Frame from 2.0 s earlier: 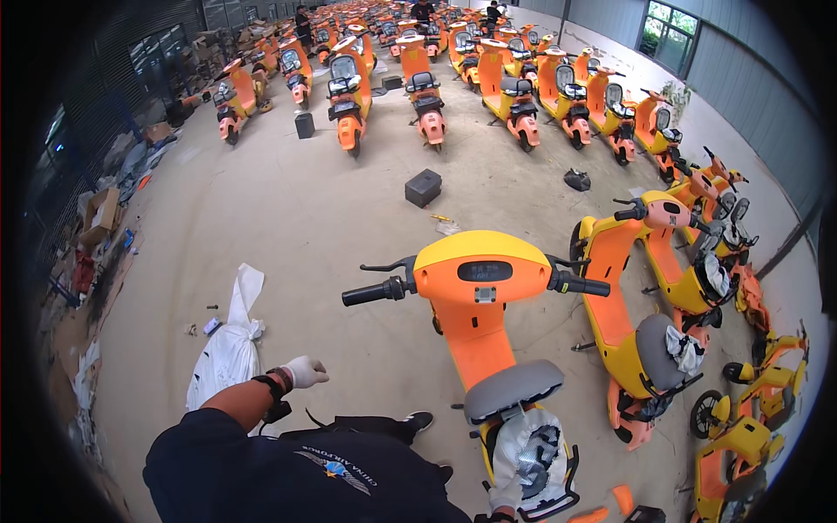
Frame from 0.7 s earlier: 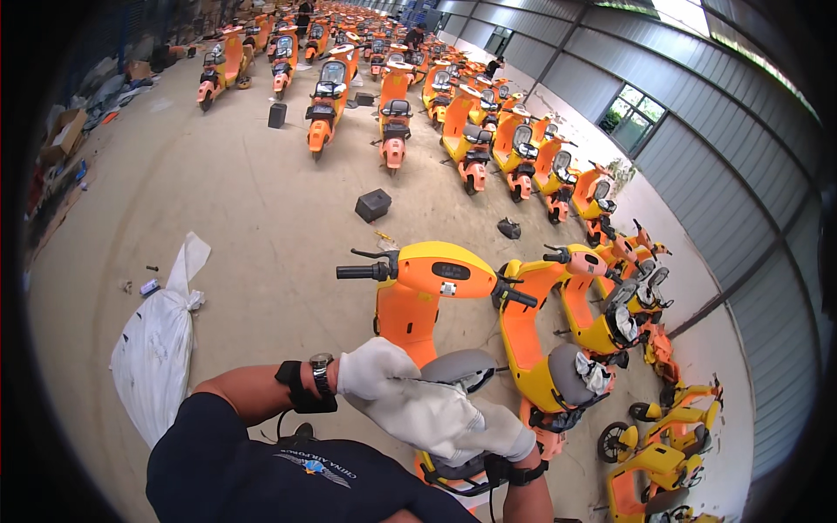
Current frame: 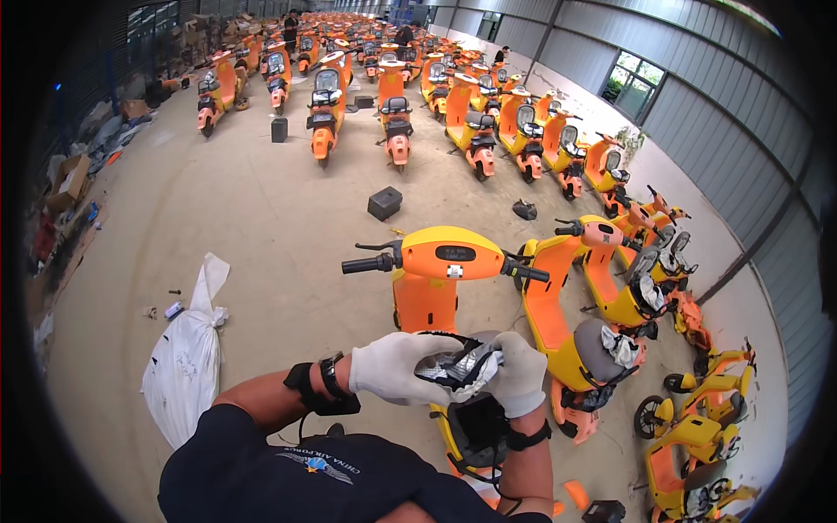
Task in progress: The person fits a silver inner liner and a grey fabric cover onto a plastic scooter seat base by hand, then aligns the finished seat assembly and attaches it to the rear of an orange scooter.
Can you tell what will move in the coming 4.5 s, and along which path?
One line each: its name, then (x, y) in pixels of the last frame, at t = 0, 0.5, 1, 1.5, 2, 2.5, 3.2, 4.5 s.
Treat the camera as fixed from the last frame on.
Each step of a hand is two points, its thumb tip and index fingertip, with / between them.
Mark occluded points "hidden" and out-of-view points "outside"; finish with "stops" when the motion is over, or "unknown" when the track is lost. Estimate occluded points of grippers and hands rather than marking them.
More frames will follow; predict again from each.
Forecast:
silver and grey fabric seat cover: (460, 367) (440, 339) (403, 361) (463, 348) (430, 361) (437, 344) (452, 360) (419, 359)
left hand: (449, 400)/(460, 353) (463, 377)/(465, 346) (365, 323)/(379, 314) (400, 380)/(405, 351) (431, 366)/(444, 345) (413, 319)/(423, 300) (411, 396)/(444, 334) (386, 327)/(389, 326)
right hand: (492, 354)/(497, 349) (469, 350)/(472, 342) (435, 435)/(441, 415) (515, 325)/(520, 320) (441, 376)/(445, 359) (459, 382)/(466, 364) (502, 344)/(508, 343) (458, 386)/(479, 381)

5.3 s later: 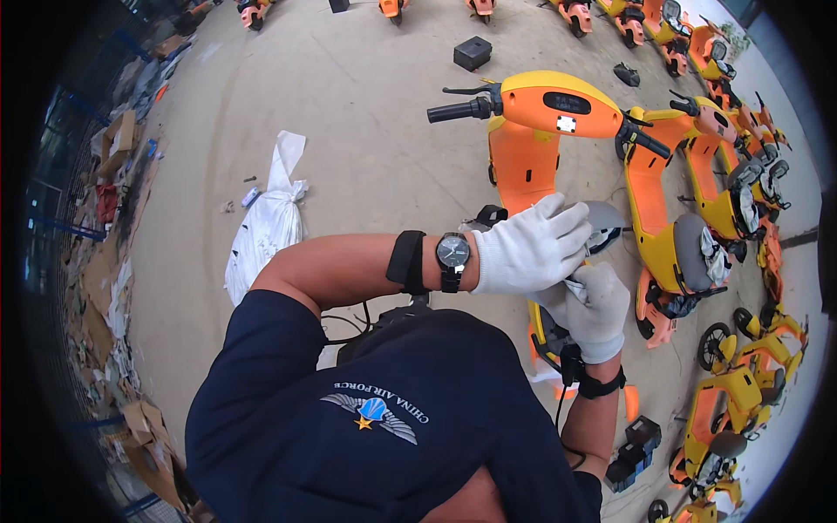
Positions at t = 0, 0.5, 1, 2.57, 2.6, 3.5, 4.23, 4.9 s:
silver and grey fabric seat cover: (552, 293) (556, 292) (540, 303) (519, 257) (517, 256) (550, 252) (541, 269) (534, 227)
left hand: (558, 262)/(578, 249) (554, 277)/(565, 264) (533, 268)/(555, 269) (503, 204)/(513, 198) (499, 199)/(510, 194) (500, 232)/(490, 217) (537, 282)/(557, 243) (510, 212)/(497, 202)
right hand: (577, 283)/(579, 276) (562, 296)/(574, 293) (557, 309)/(564, 274) (545, 331)/(560, 318) (544, 335)/(560, 319) (622, 258)/(629, 259) (560, 263)/(568, 258) (544, 288)/(556, 267)

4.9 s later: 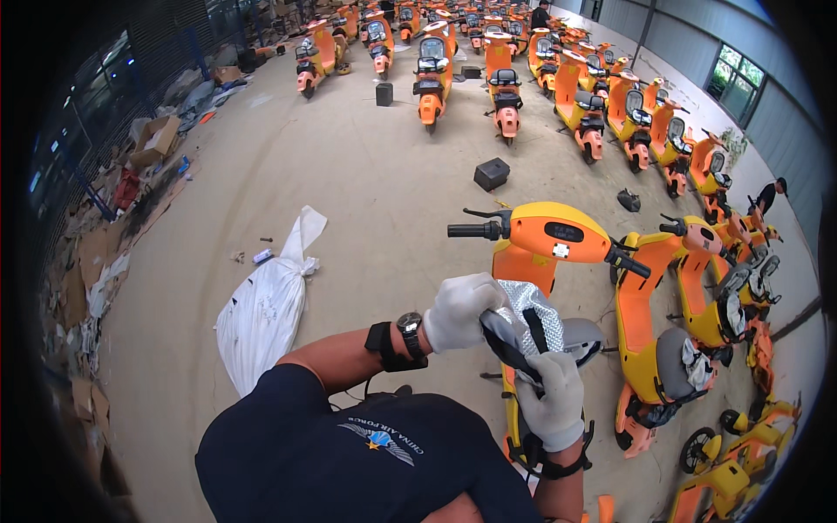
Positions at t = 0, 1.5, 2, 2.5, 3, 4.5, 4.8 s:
silver and grey fabric seat cover: (523, 327) (529, 343) (548, 358) (517, 377) (518, 364) (549, 381) (530, 348)
left hand: (506, 313)/(497, 304) (504, 316)/(489, 311) (492, 387)/(490, 374) (481, 347)/(488, 342) (480, 329)/(489, 321) (520, 387)/(533, 374) (503, 339)/(523, 330)
right hand: (526, 377)/(538, 358) (538, 382)/(543, 366) (598, 372)/(605, 373) (561, 406)/(569, 408) (554, 399)/(562, 398) (577, 379)/(590, 366) (533, 379)/(548, 373)

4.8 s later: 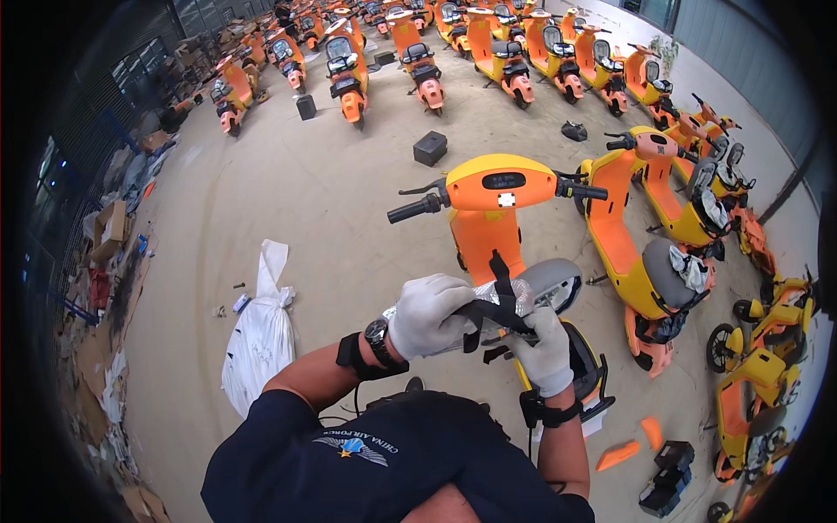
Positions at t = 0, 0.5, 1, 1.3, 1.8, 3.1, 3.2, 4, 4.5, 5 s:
silver and grey fabric seat cover: (494, 311) (499, 307) (489, 288) (468, 305) (486, 328) (413, 276) (412, 277) (447, 257) (430, 248) (526, 324)
left hand: (462, 311)/(475, 297) (433, 323)/(439, 308) (485, 315)/(488, 264) (457, 270)/(469, 259) (440, 302)/(445, 291) (445, 282)/(446, 257) (447, 286)/(449, 260) (419, 281)/(437, 269) (377, 238)/(400, 234) (475, 278)/(484, 286)
right hand: (512, 340)/(524, 330) (576, 310)/(579, 299) (501, 287)/(510, 274) (499, 323)/(501, 302) (546, 282)/(547, 278) (465, 296)/(467, 273) (467, 296)/(468, 277) (451, 305)/(445, 283) (498, 345)/(482, 346) (510, 333)/(506, 320)

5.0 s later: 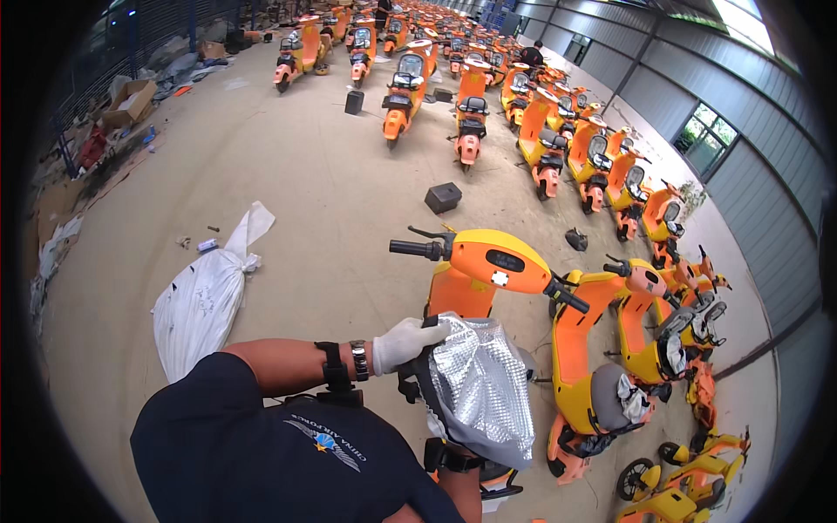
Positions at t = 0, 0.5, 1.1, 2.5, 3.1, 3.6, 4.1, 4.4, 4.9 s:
silver and grey fabric seat cover: (477, 388) (482, 409) (491, 378) (441, 345) (429, 352) (423, 338) (445, 420) (442, 418) outside
left hand: (452, 330)/(455, 340) (453, 366)/(449, 378) (483, 355)/(497, 339) (429, 314)/(438, 309) (413, 313)/(429, 332) (413, 306)/(427, 311) (423, 400)/(435, 415) (437, 394)/(454, 408) unknown
right hand: (458, 391)/(457, 378) (488, 431)/(484, 421) (441, 366)/(459, 352) (457, 388)/(480, 383) (440, 373)/(445, 376) (412, 398)/(413, 396) (397, 421)/(403, 421) (358, 446)/(365, 449) (313, 514)/(318, 519)

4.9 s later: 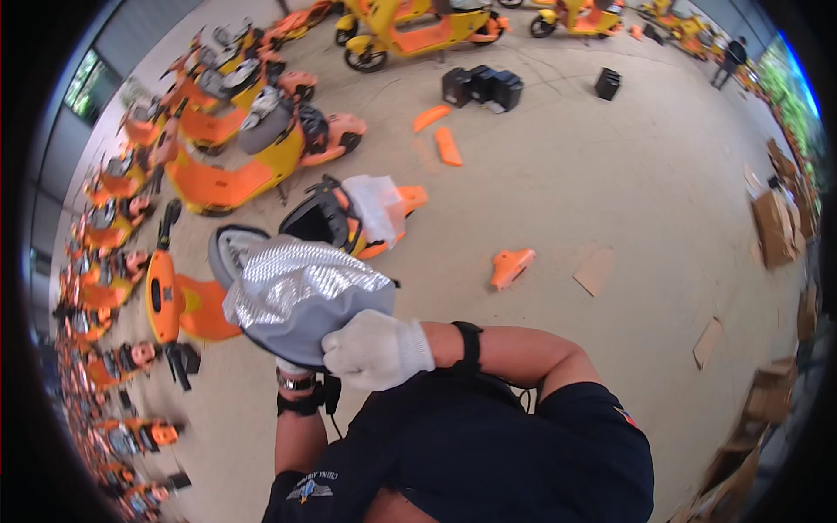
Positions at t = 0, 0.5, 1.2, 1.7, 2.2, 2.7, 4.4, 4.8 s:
silver and grey fabric seat cover: (303, 298) (338, 288) (317, 319) (330, 321) (362, 335) (377, 310) (281, 291) (244, 271)
right hand: (348, 377)/(351, 370) (397, 346)/(400, 342) (414, 314)/(412, 306) (388, 294)/(378, 278) (376, 294)/(383, 294) (403, 253)/(410, 256) (358, 289)/(354, 275) (311, 292)/(312, 254)

